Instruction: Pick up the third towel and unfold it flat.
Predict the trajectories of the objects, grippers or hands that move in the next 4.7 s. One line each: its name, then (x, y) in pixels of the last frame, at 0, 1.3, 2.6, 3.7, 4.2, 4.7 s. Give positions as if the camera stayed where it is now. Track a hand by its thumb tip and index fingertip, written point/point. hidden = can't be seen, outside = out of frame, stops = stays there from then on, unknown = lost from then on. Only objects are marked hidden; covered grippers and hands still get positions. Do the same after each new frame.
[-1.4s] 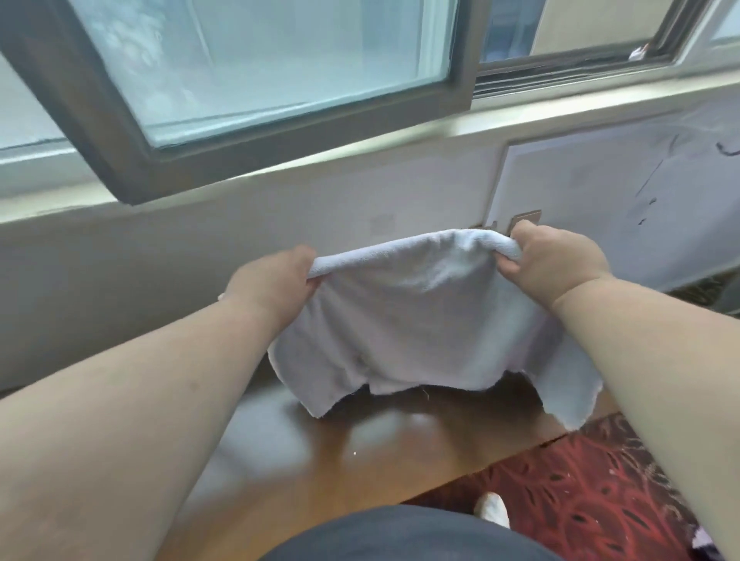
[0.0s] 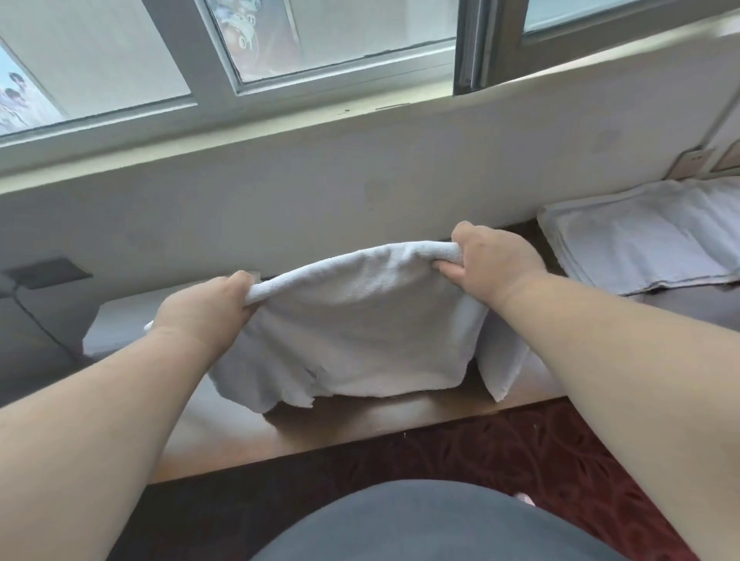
white frayed towel: (364, 324) (416, 343) (444, 328) (404, 304) (409, 305) (416, 314)
left hand: (251, 289)/(239, 294) (443, 293)/(447, 285) (475, 249)/(470, 242) (505, 330)/(504, 324) (528, 350)/(526, 334) (546, 365)/(532, 357)
right hand: (438, 262)/(469, 252) (480, 313)/(490, 316) (511, 312)/(501, 312) (542, 317)/(541, 345) (541, 360)/(558, 352) (557, 362)/(559, 353)

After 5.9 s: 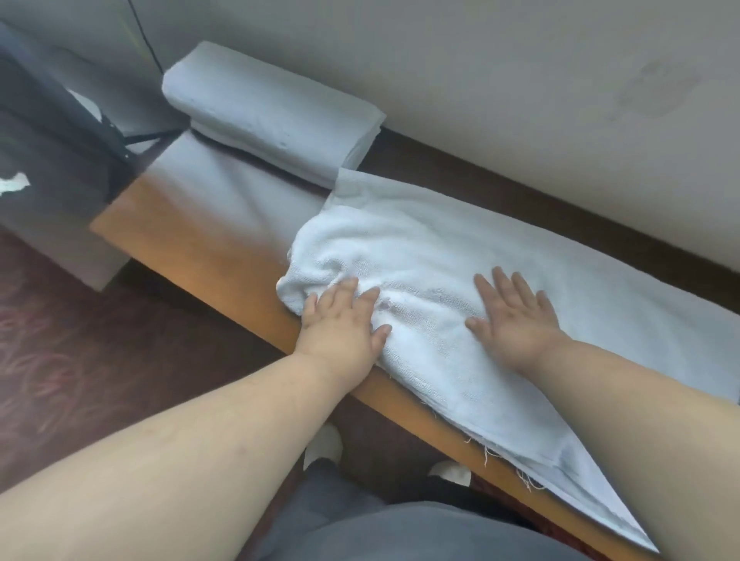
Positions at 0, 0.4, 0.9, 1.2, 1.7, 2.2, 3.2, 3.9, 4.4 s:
white frayed towel: (509, 318) (560, 328) (471, 331) (462, 321) (460, 317) (446, 301) (530, 318) (544, 335) (552, 333)
left hand: (386, 320)/(373, 279) (456, 318)/(439, 285) (386, 250)/(368, 257) (383, 259)/(368, 265) (366, 251)/(353, 249) (334, 247)/(322, 257) (388, 294)/(401, 246) (578, 450)/(603, 430) (602, 457)/(612, 439)
right hand: (470, 315)/(479, 276) (529, 318)/(538, 283) (409, 185)/(413, 161) (417, 154)/(427, 153) (414, 172)/(404, 166) (396, 185)/(403, 160) (443, 321)/(478, 285) (692, 502)/(699, 472) (720, 515)/(708, 493)

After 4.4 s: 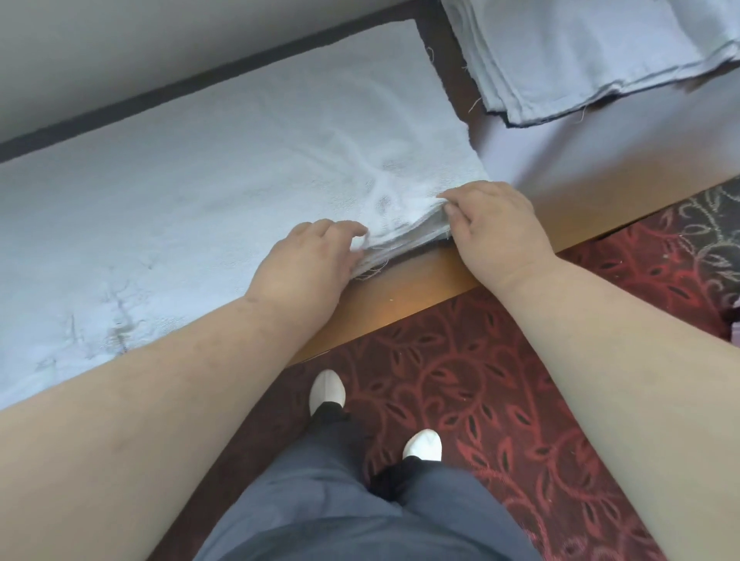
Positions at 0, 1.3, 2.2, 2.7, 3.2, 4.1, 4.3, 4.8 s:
white frayed towel: (225, 197) (291, 153) (300, 152) (291, 160) (253, 203) (209, 227) (201, 224) (163, 230)
left hand: (357, 249)/(358, 228) (413, 158)/(411, 102) (478, 186)/(449, 202) (377, 239)/(413, 210) (275, 302)/(293, 263) (73, 356)/(76, 356) (74, 372)/(83, 374) (28, 346)/(21, 347)
right hand: (452, 203)/(443, 196) (411, 195)/(432, 155) (493, 180)/(483, 206) (538, 199)/(542, 184) (376, 212)/(378, 173) (168, 319)/(147, 314) (145, 349)/(155, 337) (57, 345)/(60, 288)

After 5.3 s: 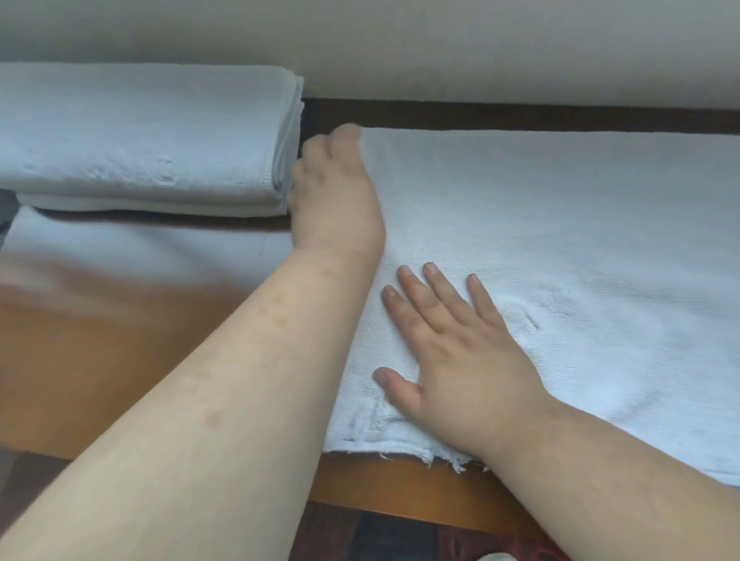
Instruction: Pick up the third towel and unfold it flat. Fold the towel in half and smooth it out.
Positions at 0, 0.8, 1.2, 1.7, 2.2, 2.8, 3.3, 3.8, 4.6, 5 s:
white frayed towel: (567, 289) (634, 295) (675, 267) outside outside outside outside hidden hidden (484, 288)
left hand: (346, 176)/(353, 135) (487, 289)/(494, 224) outside outside outside outside outside unknown
right hand: (378, 361)/(390, 283) (711, 356)/outside outside outside outside outside outside unknown

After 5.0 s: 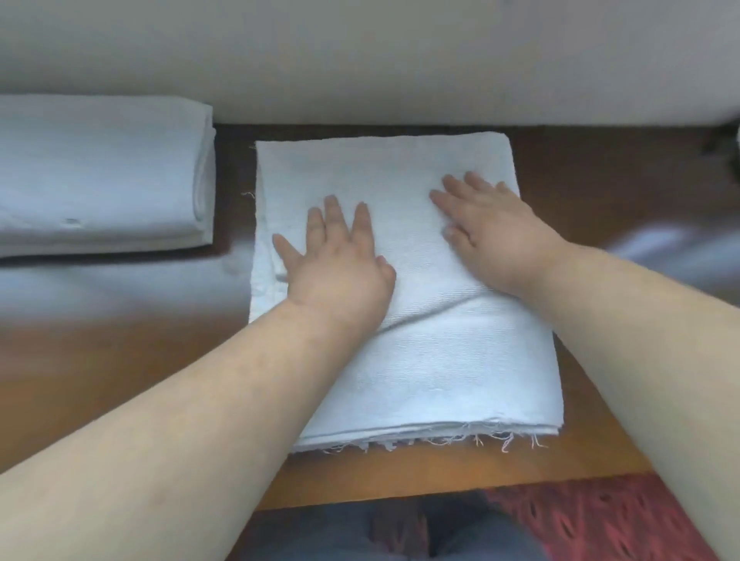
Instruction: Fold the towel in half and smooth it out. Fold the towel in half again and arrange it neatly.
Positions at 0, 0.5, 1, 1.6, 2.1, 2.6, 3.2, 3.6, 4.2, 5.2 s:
white frayed towel: (405, 289) (426, 261) (436, 243) (437, 248) (433, 244) (422, 240) (417, 229) (431, 223) (445, 240) (479, 310)
left hand: (372, 254)/(354, 203) (433, 219)/(477, 188) (377, 285)/(364, 245) (280, 324)/(256, 307) (394, 186)/(383, 136) (408, 204)/(407, 172) (389, 200)/(391, 162) (403, 214)/(410, 176) (378, 306)/(353, 245) (335, 447)/(355, 393)
right hand: (454, 223)/(439, 189) (465, 296)/(502, 276) (485, 290)/(480, 237) (429, 314)/(424, 253) (462, 273)/(462, 219) (453, 210)/(445, 182) (452, 164)/(459, 130) (512, 243)/(530, 193) (515, 339)/(536, 266) (632, 427)/(601, 376)

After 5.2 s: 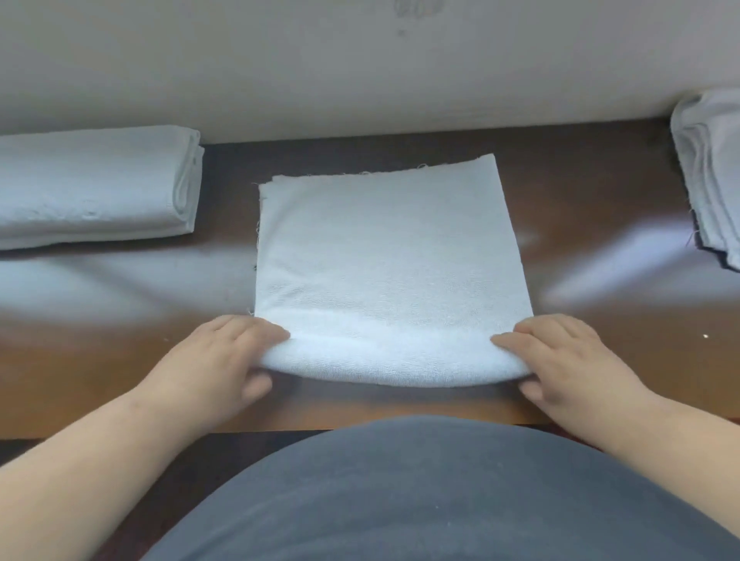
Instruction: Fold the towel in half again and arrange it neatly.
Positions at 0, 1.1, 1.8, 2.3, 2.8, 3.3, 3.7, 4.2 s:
white frayed towel: (387, 278) (385, 198) (387, 200) (383, 194) (384, 201) (392, 237) (401, 197) (199, 131)
left hand: (259, 380)/(282, 341) (273, 164)/(253, 148) (337, 178)/(326, 148) (342, 207)/(339, 175) (291, 179)/(277, 222) (305, 231)/(298, 257) (270, 197)/(282, 221) outside/(10, 153)
right hand: (537, 386)/(502, 337) (476, 131)/(499, 154) (428, 168)/(450, 137) (444, 182)/(440, 150) (475, 167)/(518, 187) (478, 219)/(475, 233) (520, 164)/(503, 177) (362, 76)/(346, 89)

